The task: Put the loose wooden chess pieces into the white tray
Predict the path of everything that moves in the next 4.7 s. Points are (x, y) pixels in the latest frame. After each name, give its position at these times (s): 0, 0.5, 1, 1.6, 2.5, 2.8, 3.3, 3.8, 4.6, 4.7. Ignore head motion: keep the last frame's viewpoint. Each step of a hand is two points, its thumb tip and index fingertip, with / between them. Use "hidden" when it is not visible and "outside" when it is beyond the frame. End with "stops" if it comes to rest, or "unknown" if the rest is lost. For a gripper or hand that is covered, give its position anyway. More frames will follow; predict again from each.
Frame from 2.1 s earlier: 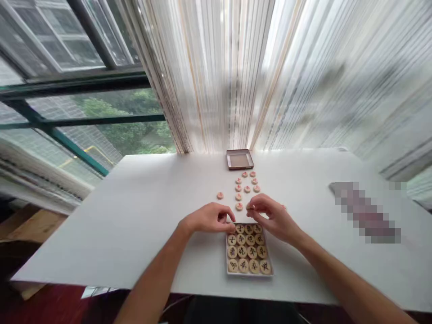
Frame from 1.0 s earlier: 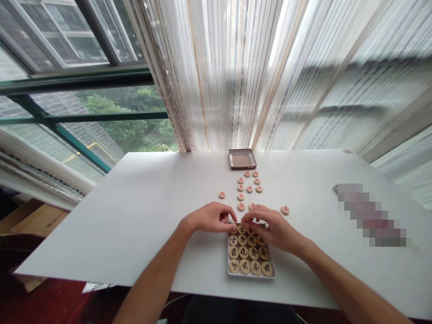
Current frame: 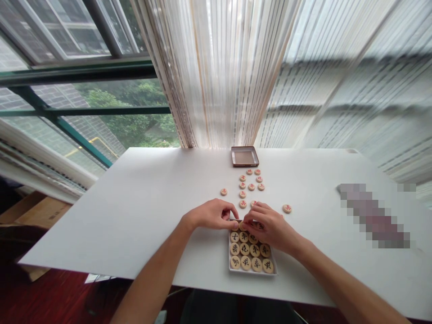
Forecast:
round wooden chess piece with red character: (257, 172) (257, 172) (257, 172) (257, 172) (258, 171) (266, 173) (272, 176) (248, 203) stops
left hand: (238, 228)/(238, 221) (238, 227)/(238, 222) (233, 197)/(232, 198) (227, 192)/(231, 187) (226, 191)/(228, 190) (226, 191)/(228, 190) (233, 196)/(235, 194) (249, 208)/(247, 198) stops
right hand: (244, 225)/(246, 226) (250, 215)/(248, 216) (269, 196)/(266, 197) (280, 187)/(278, 188) (265, 174)/(254, 171) (269, 174)/(263, 173) (273, 181)/(271, 174) (251, 211)/(247, 205) stops

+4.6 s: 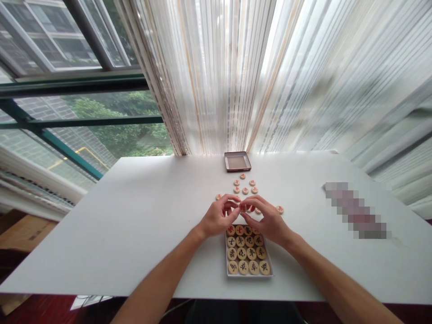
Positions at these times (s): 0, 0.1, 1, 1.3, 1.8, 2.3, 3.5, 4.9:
round wooden chess piece with red character: (241, 207) (241, 207) (250, 205) (249, 208) (250, 211) (250, 216) (249, 230) (248, 229)
left hand: (242, 210)/(241, 203) (243, 211)/(241, 203) (239, 217)/(242, 214) (242, 228)/(244, 221) (240, 230)/(242, 225) (239, 230)/(242, 225) (240, 230)/(242, 227) (222, 199)/(222, 196)
right hand: (244, 213)/(241, 206) (244, 213)/(242, 207) (253, 206)/(249, 204) (252, 211)/(251, 209) (253, 213)/(252, 213) (250, 220)/(249, 220) (248, 231)/(252, 233) (252, 211)/(249, 212)

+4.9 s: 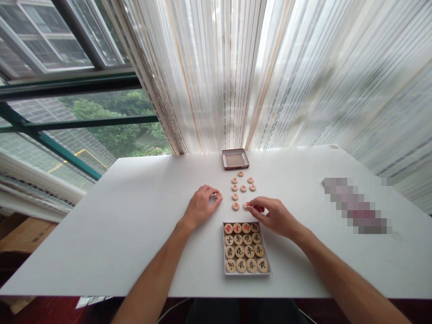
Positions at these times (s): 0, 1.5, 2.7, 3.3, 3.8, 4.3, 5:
round wooden chess piece with red character: (217, 195) (240, 207) (243, 206) (247, 202) (253, 200) (255, 202) (254, 211)
left hand: (220, 197)/(220, 194) (243, 215)/(240, 204) (241, 212)/(242, 203) (240, 213)/(242, 205) (248, 235)/(252, 226) stops
right hand: (249, 208)/(247, 210) (245, 212)/(241, 205) (245, 213)/(243, 204) (251, 208)/(247, 199) (258, 202)/(255, 199) (260, 202)/(257, 200) (254, 211)/(255, 210)

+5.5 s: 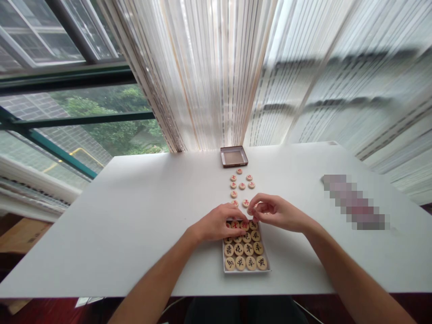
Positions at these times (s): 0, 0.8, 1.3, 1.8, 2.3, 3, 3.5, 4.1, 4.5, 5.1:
round wooden chess piece with red character: (252, 213) (253, 224) stops
round wooden chess piece with red character: hidden hidden hidden (277, 204) (277, 204) (277, 204) (277, 204) (277, 203) (277, 203) (265, 196)
left hand: (246, 234)/(249, 225) (246, 234)/(247, 224) (246, 233)/(247, 224) (248, 236)/(248, 223) (237, 208)/(239, 208) (231, 204)/(231, 201) (234, 233)/(232, 220) (231, 201)/(230, 206) (235, 205)/(233, 210) (253, 235)/(256, 226)
right hand: (254, 215)/(251, 213) (253, 225)/(254, 224) (253, 224)/(258, 226) (267, 188)/(267, 189) (273, 183)/(272, 185) (271, 185)/(271, 185) (273, 183)/(271, 184) (274, 201)/(272, 198) (276, 204)/(275, 203) (267, 201)/(260, 194)

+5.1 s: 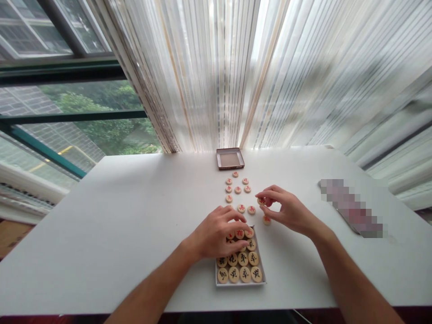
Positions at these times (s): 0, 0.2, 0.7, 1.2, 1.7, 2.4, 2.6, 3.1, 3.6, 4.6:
round wooden chess piece with red character: (261, 202) (260, 201) (258, 198) (263, 236) (265, 237) (264, 237) (264, 237) (263, 238) (264, 240) (251, 243)
left hand: (248, 243)/(251, 234) (246, 241)/(252, 235) (244, 234)/(244, 225) (236, 216)/(235, 219) (235, 216)/(229, 223) (236, 218)/(229, 224) stops
right hand: (263, 207)/(256, 199) (261, 207)/(255, 199) (258, 204)/(252, 197) (268, 244)/(260, 231) (269, 245)/(261, 230) (270, 242)/(261, 230) (271, 241)/(262, 229) (265, 245)/(260, 231) (266, 245)/(262, 239) (255, 243)/(253, 238)

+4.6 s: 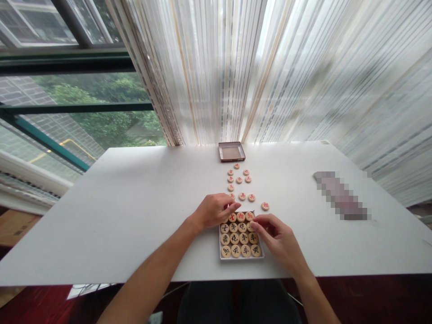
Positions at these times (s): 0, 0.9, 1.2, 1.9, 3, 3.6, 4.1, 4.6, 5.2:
left hand: (239, 205)/(231, 212) (239, 204)/(232, 210) (238, 204)/(232, 210) (229, 193)/(232, 191) (233, 201)/(235, 197) (228, 199)/(229, 196) (238, 202)/(237, 195) (238, 203)/(237, 198) (239, 203)/(235, 203)
right hand: (255, 225)/(254, 222) (258, 223)/(256, 226) (253, 226)/(253, 226) (263, 206)/(262, 206) (244, 198)/(240, 196) (245, 195)/(242, 195) (243, 198)/(239, 195) (242, 197)/(239, 195) (239, 198)/(240, 197)

